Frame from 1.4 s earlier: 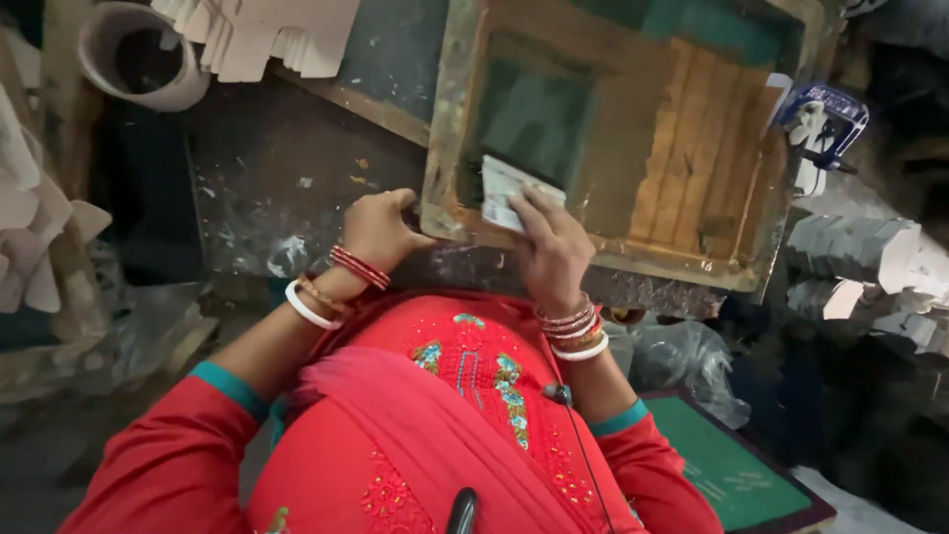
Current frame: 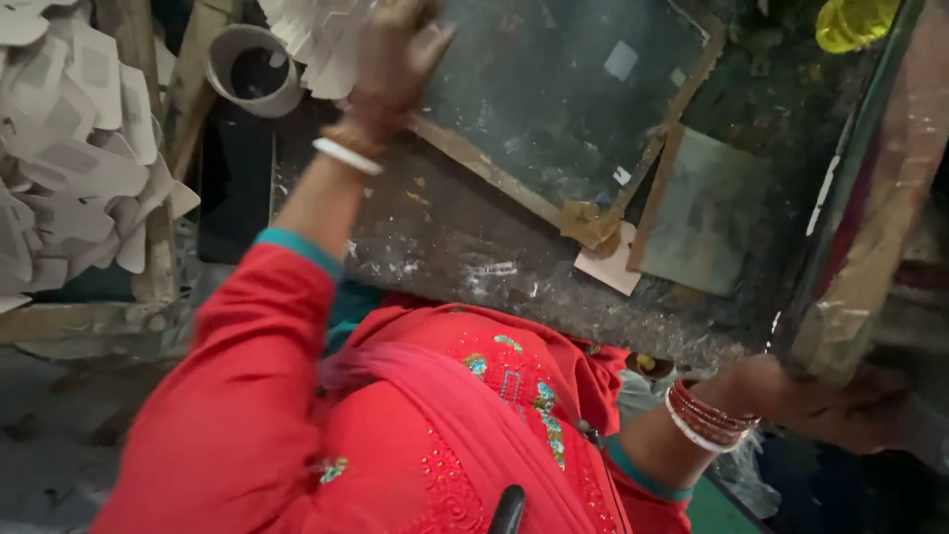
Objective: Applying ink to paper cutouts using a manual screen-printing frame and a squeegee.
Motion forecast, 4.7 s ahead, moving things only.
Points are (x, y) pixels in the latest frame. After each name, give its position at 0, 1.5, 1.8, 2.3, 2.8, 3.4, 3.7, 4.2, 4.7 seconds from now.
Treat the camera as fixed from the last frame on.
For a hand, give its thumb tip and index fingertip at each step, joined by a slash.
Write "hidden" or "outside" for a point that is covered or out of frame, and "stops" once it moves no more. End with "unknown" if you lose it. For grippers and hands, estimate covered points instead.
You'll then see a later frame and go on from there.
wooden screen-printing frame: (878, 178) (847, 264) (743, 211) (680, 187) (694, 199) (772, 187) (865, 170) (863, 153) (831, 217)
flat metal squeegee: (916, 349) (927, 386) (726, 308) (593, 118) (562, 245) (831, 293) (908, 318) (890, 320) (901, 331)
white paper cutout: hidden (592, 162) (587, 160) (587, 160) (587, 160) (587, 160) (569, 115) hidden hidden
white paper cutout: hidden hidden hidden hidden hidden hidden hidden (376, 34) (578, 120)
left hand: (457, 41)/(440, 16) (586, 213)/(593, 209) (557, 269)/(571, 264) (491, 272)/(457, 236) (492, 278)/(461, 240) (574, 137)/(581, 119) (558, 74)/(554, 62) (402, 86)/(401, 74) (584, 171)/(600, 160)
right hand: (868, 373)/(912, 378) (857, 384)/(910, 413) (719, 305)/(741, 290) (598, 147)/(594, 118) (560, 273)/(550, 242) (800, 319)/(816, 307) (826, 353)/(889, 371) (803, 331)/(859, 345) (862, 367)/(867, 365)

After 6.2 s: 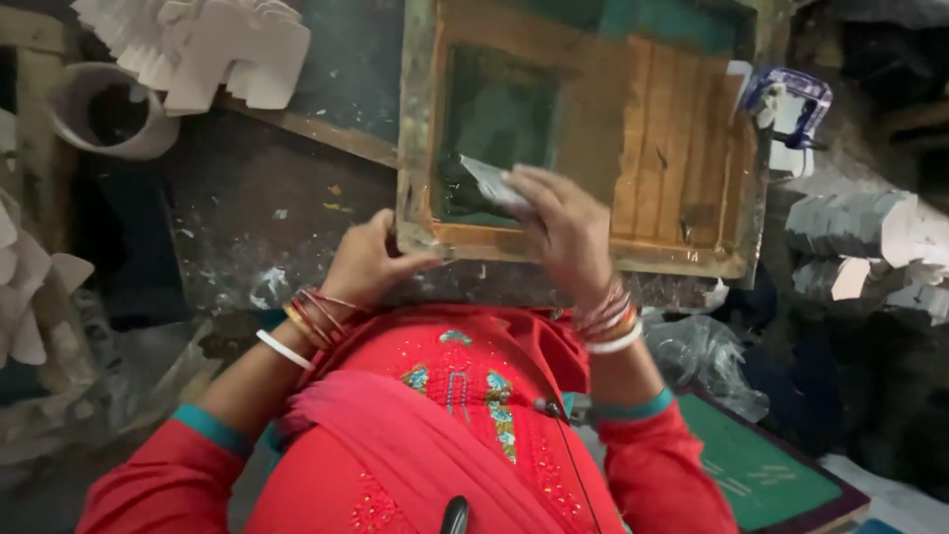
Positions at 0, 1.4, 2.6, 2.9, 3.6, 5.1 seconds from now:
wooden screen-printing frame: (586, 119) (698, 129) (754, 106) (758, 132) (741, 168) (573, 141)
flat metal squeegee: (500, 187) (768, 220) (814, 254) (827, 255) (825, 250) (476, 149)
white paper cutout: hidden hidden (220, 78) (334, 110) (480, 125) hidden
left hand: (433, 248)/(405, 235) (478, 144)/(480, 131) (259, 124)/(237, 103) (361, 146)/(354, 140) (509, 183)/(502, 174) (413, 269)/(370, 241)
right hand: (520, 200)/(514, 171) (735, 244)/(761, 231) (765, 292)/(814, 289) (757, 306)/(820, 313) (802, 301)/(815, 287) (478, 173)/(463, 144)

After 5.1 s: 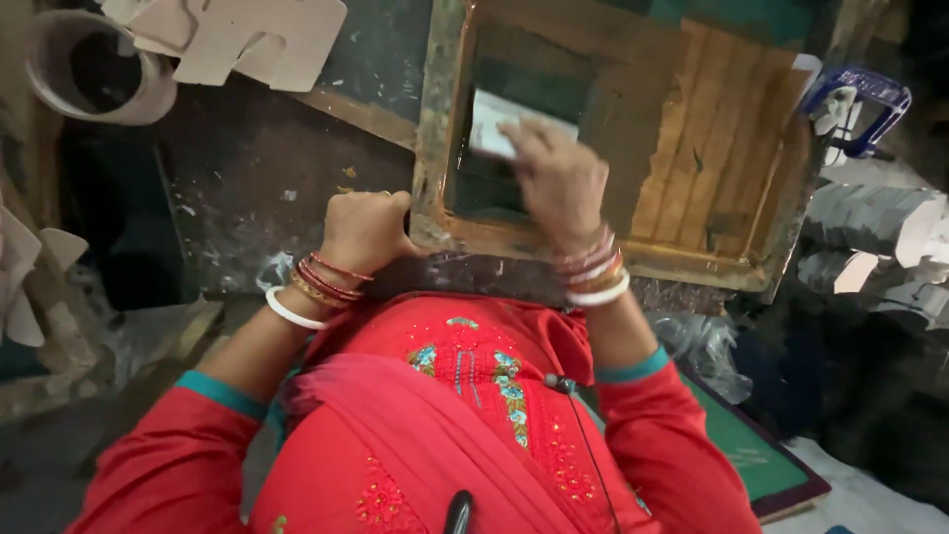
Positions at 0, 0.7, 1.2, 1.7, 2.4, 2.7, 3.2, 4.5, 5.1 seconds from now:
wooden screen-printing frame: (623, 126) (663, 122) (776, 105) (817, 68) (828, 139) (820, 155) (795, 152) (629, 111) (751, 111)
flat metal squeegee: (519, 131) (606, 224) (856, 233) (866, 248) (887, 265) (902, 269) (880, 247) (509, 196) (822, 237)
fanned stack of white paper cutouts: (222, 30) (222, 30) (222, 30) (235, 27) (253, 24) stops
white paper cutout: hidden (482, 138) (505, 93) hidden hidden hidden hidden hidden hidden
white paper cutout: hidden hidden hidden hidden (478, 82) (515, 89) (513, 95) hidden (517, 99)
left hand: (440, 253)/(396, 221) (493, 272)/(482, 234) (498, 46)/(483, 33) unknown
right hand: (519, 157)/(506, 125) (600, 232)/(618, 220) (809, 273)/(833, 263) (795, 288)/(848, 275) (800, 327)/(875, 334) (830, 296)/(895, 317) (826, 283)/(884, 290) (516, 224)/(496, 189) (788, 265)/(782, 248)

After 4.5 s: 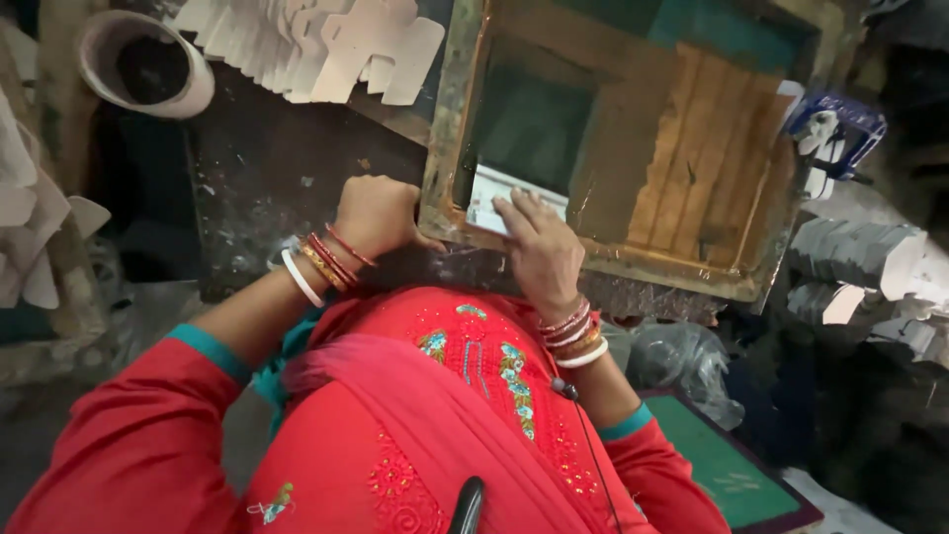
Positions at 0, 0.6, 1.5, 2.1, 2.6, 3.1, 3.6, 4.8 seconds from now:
wooden screen-printing frame: (630, 133) (743, 137) (775, 145) (790, 188) (774, 171) (613, 109) (625, 123) (771, 113)
flat metal squeegee: (515, 205) (806, 255) (837, 287) (868, 289) (838, 250) (507, 151) (526, 120) (841, 241)
white paper cutout: (378, 42) (378, 42) (367, 63) (521, 96) (523, 102) hidden hidden (506, 99)
left hand: (443, 256)/(404, 220) (510, 87)/(507, 80) (397, 102)/(393, 97) (533, 155)/(539, 146) (533, 164)/(536, 158) (445, 222)/(404, 200) (433, 236)/(398, 200) (505, 44)/(490, 36)
right hand: (519, 232)/(502, 197) (775, 280)/(769, 265) (790, 303)/(815, 306) (813, 311)/(850, 325) (818, 282)/(847, 261) (539, 173)/(525, 139) (518, 149)/(505, 117) (763, 245)/(807, 270)

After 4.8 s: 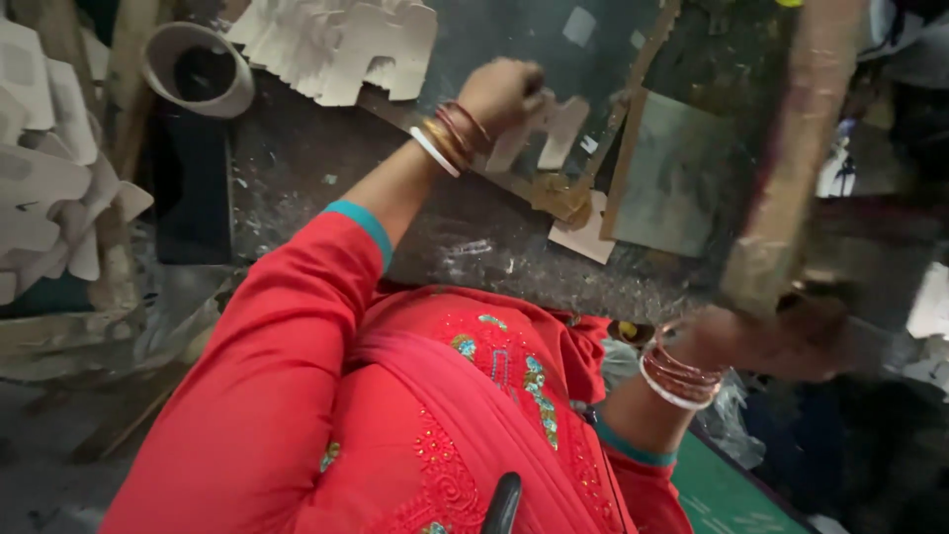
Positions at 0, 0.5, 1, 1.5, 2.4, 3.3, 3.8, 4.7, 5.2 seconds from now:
wooden screen-printing frame: (796, 156) (824, 141) (805, 195) (799, 220) (644, 152) (638, 148) (633, 148) (645, 154) (743, 153)
flat metal squeegee: (863, 282) (875, 295) (869, 322) (878, 330) (591, 93) (564, 82) (523, 211) (525, 220) (801, 257)
white paper cutout: (380, 44) (385, 40) (529, 107) (556, 135) hidden hidden hidden hidden (546, 132)
left hand: (538, 77)/(525, 69) (411, 97)/(417, 73) (539, 154)/(553, 149) (553, 189)/(569, 181) (474, 246)/(442, 212) (475, 242)/(440, 212) (471, 245)/(435, 214) (467, 249)/(429, 213) (521, 133)/(529, 121)
right hand: (785, 281)/(829, 308) (795, 313)/(854, 333) (834, 374)/(809, 375) (860, 388)/(860, 346) (604, 122)/(603, 99) (573, 101)/(574, 83) (541, 224)/(535, 206) (527, 247)/(515, 217) (776, 292)/(794, 270)

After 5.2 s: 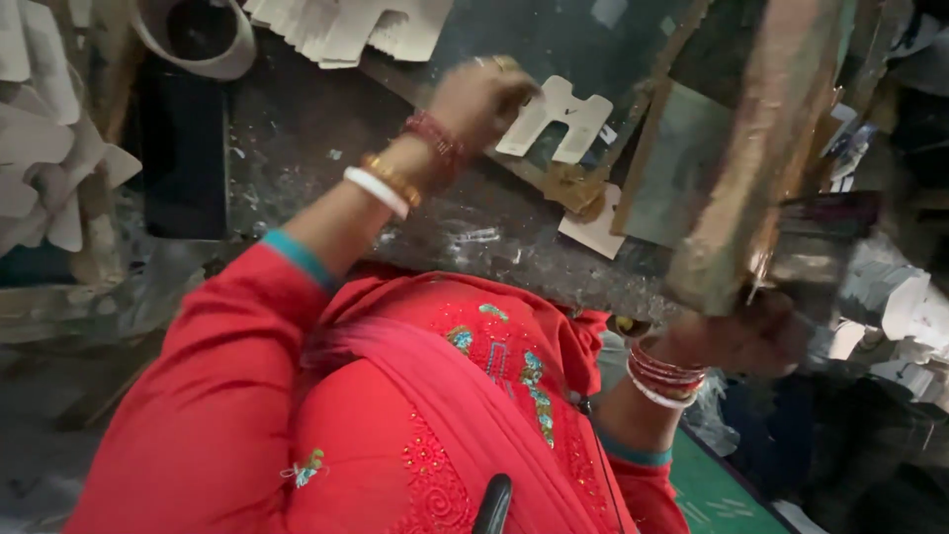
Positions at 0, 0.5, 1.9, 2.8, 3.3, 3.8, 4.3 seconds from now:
wooden screen-printing frame: (764, 148) (804, 164) (800, 196) (776, 170) (653, 139) (668, 145) (680, 150)
flat metal squeegee: (816, 260) (866, 288) (865, 296) (841, 250) (559, 101) (552, 173) (576, 204)
white paper cutout: (385, 15) (385, 15) (544, 77) (560, 112) hidden hidden hidden
left hand: (531, 115)/(540, 102) (519, 31)/(515, 24) (539, 127)/(565, 121) (550, 199)/(567, 202) (460, 229)/(430, 189) (463, 234)/(432, 193) (494, 233)/(469, 206)
right hand: (787, 295)/(806, 273) (798, 325)/(836, 331) (837, 328)/(865, 310) (804, 285)/(839, 268) (577, 119)/(571, 97) (550, 205)/(538, 167) (570, 232)/(576, 201)

